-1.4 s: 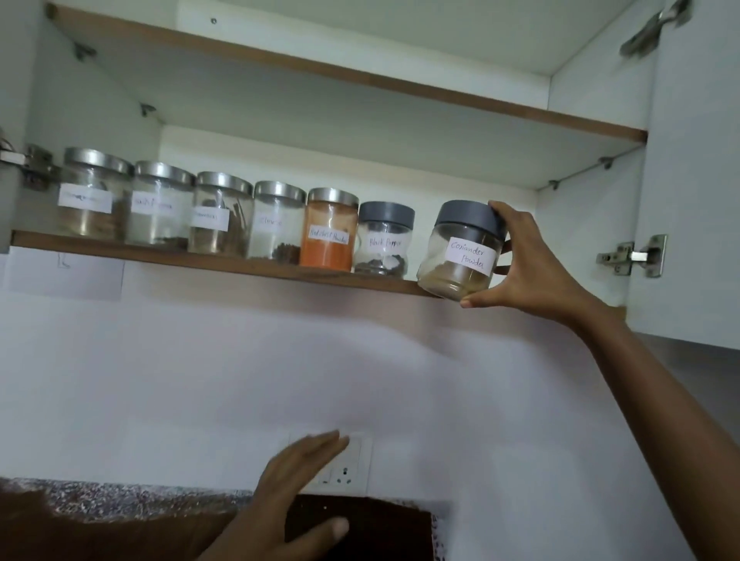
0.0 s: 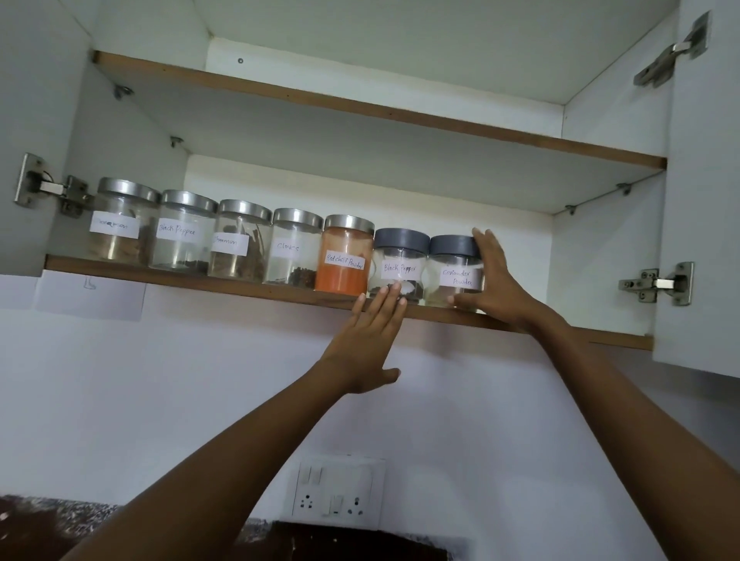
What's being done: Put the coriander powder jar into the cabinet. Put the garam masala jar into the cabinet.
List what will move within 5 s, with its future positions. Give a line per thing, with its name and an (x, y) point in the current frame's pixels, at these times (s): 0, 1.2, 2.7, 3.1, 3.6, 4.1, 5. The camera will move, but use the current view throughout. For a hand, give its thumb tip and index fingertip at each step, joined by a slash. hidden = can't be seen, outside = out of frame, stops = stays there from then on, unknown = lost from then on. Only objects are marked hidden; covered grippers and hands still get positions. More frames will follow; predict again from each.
left hand: (404, 364)/(404, 294) outside outside outside outside outside outside/(402, 540)
right hand: (446, 299)/(473, 231) outside outside outside outside outside outside/(446, 551)

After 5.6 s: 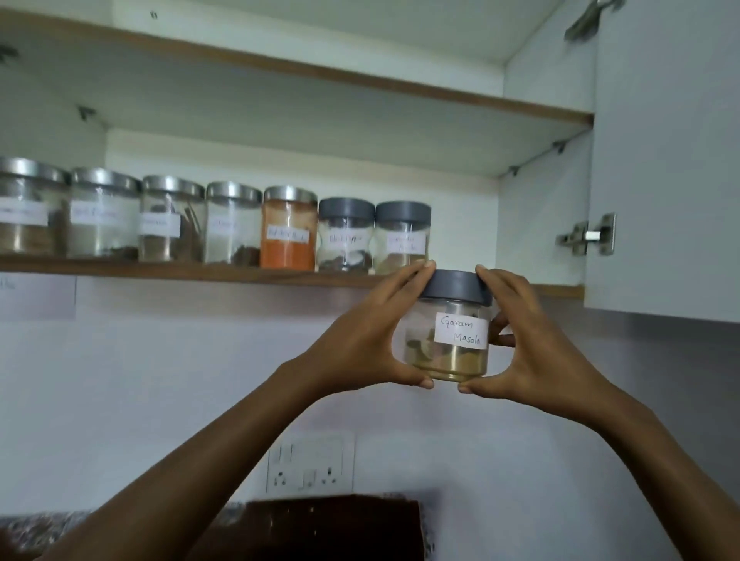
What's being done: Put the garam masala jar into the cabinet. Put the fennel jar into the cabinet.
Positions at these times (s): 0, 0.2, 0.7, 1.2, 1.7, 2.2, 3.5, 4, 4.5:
garam masala jar with grey lid: (449, 326) (459, 286) (468, 241) (456, 241) stops
left hand: (435, 382)/(433, 257) (447, 334)/(444, 216) (393, 334)/(384, 264) (392, 337)/(384, 262) (370, 335)/(377, 288) outside/(118, 541) outside outside outside
right hand: (459, 394)/(473, 267) (466, 347)/(486, 229) (471, 285)/(489, 195) (461, 281)/(473, 202) (445, 308)/(451, 264) (210, 542)/(209, 514) outside outside outside

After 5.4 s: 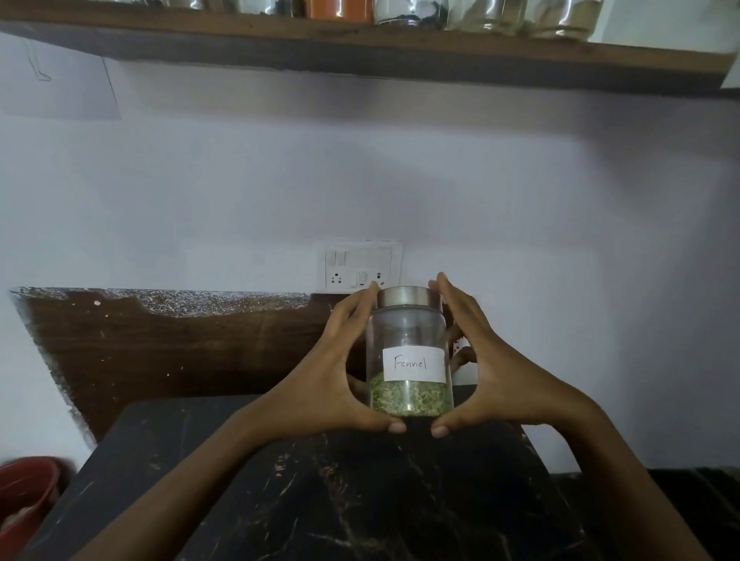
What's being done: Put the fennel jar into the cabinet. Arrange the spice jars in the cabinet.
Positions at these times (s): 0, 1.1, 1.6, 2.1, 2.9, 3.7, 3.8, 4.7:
fennel jar with steel lid: (409, 353) outside outside outside stops
left hand: (403, 430)/(379, 279) (611, 46)/outside (524, 66)/outside (514, 72)/outside (346, 47)/outside outside outside outside
right hand: (427, 434)/(438, 272) (646, 57)/outside (655, 55)/outside (613, 25)/outside (446, 16)/outside outside outside outside

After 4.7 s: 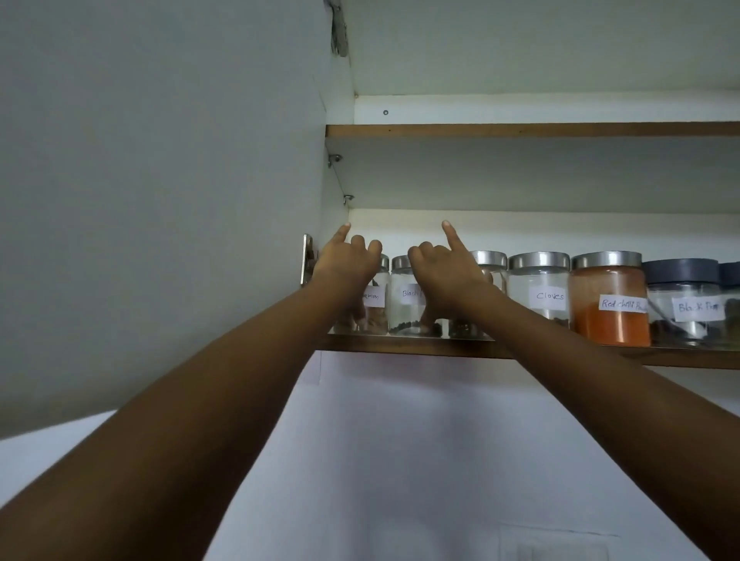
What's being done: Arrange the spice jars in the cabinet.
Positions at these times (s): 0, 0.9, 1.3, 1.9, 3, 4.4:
brown spice jar with steel lid: (368, 296) (364, 301) (368, 304) (366, 304) (400, 297) (400, 297)
black pepper jar with steel lid: (408, 297) (401, 303) (400, 306) (400, 306) (465, 300) (465, 300)
cinnamon stick jar with steel lid: (486, 281) (486, 281) (486, 281) (486, 281) (486, 281) (485, 304)
cloves jar with steel lid: (539, 290) (539, 290) (539, 290) (539, 290) (539, 290) (514, 304)
left hand: (366, 315)/(372, 246) (362, 297)/(371, 256) (363, 300)/(370, 261) (362, 300)/(368, 266) (490, 246)/(473, 238) (457, 319)/(466, 260)
right hand: (416, 317)/(414, 256) (399, 287)/(389, 263) (396, 286)/(389, 270) (398, 286)/(391, 270) (479, 228)/(488, 217) (516, 316)/(500, 261)

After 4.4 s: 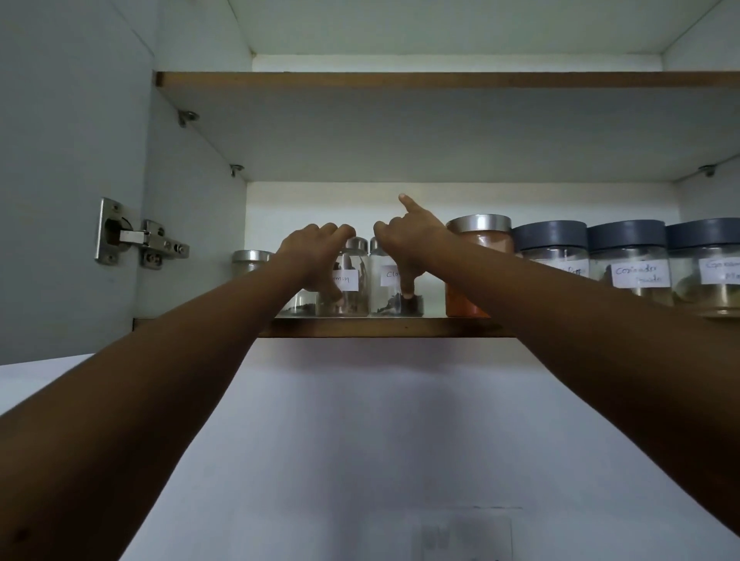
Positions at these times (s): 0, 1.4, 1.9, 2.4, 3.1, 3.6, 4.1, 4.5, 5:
red chilli powder jar: (479, 261) (479, 261) (479, 261) (479, 261) (489, 270) (487, 267) (471, 272) (454, 278) (443, 284)
black pepper jar with grey lid: (554, 252) (554, 252) (554, 252) (554, 252) (548, 273) (547, 272) (525, 275) (502, 279) (487, 284)
left hand: (338, 298)/(350, 234) (340, 296)/(351, 247) (357, 254)/(351, 235) (340, 197)/(326, 199) (494, 291)/(484, 202) (484, 301)/(478, 221) (466, 303)/(461, 231) (448, 305)/(446, 238) (440, 302)/(438, 244)
right hand: (395, 292)/(383, 233) (385, 276)/(374, 247) (371, 268)/(366, 232) (350, 196)/(346, 194) (532, 257)/(539, 196) (565, 299)/(543, 238) (537, 302)/(518, 243) (513, 303)/(496, 251) (497, 304)/(477, 256)

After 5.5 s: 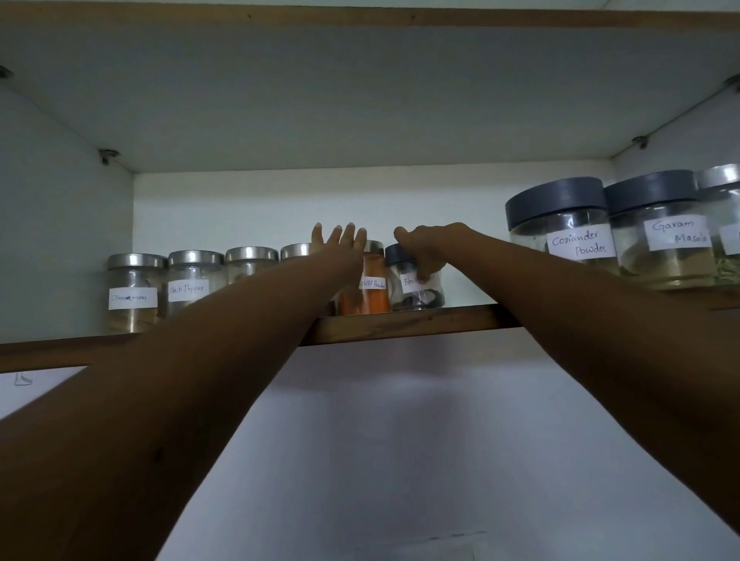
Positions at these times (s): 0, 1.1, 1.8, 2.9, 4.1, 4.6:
coriander powder jar with grey lid: (564, 234) (564, 234) (564, 234) (566, 241) (479, 270) (476, 273)
garam masala jar with grey lid: (661, 231) (661, 231) (661, 231) (643, 239) (537, 265) (526, 270)
red chilli powder jar: (364, 280) (366, 265) stops
left hand: (359, 297)/(359, 225) (380, 228)/(368, 211) (505, 167)/(471, 167) (571, 271)/(549, 193) (480, 285)/(472, 235) (466, 290)/(465, 242)
right hand: (420, 281)/(403, 241) (401, 216)/(402, 204) (604, 98)/(596, 115) (661, 254)/(613, 194) (539, 268)/(519, 232) (522, 259)/(512, 237)

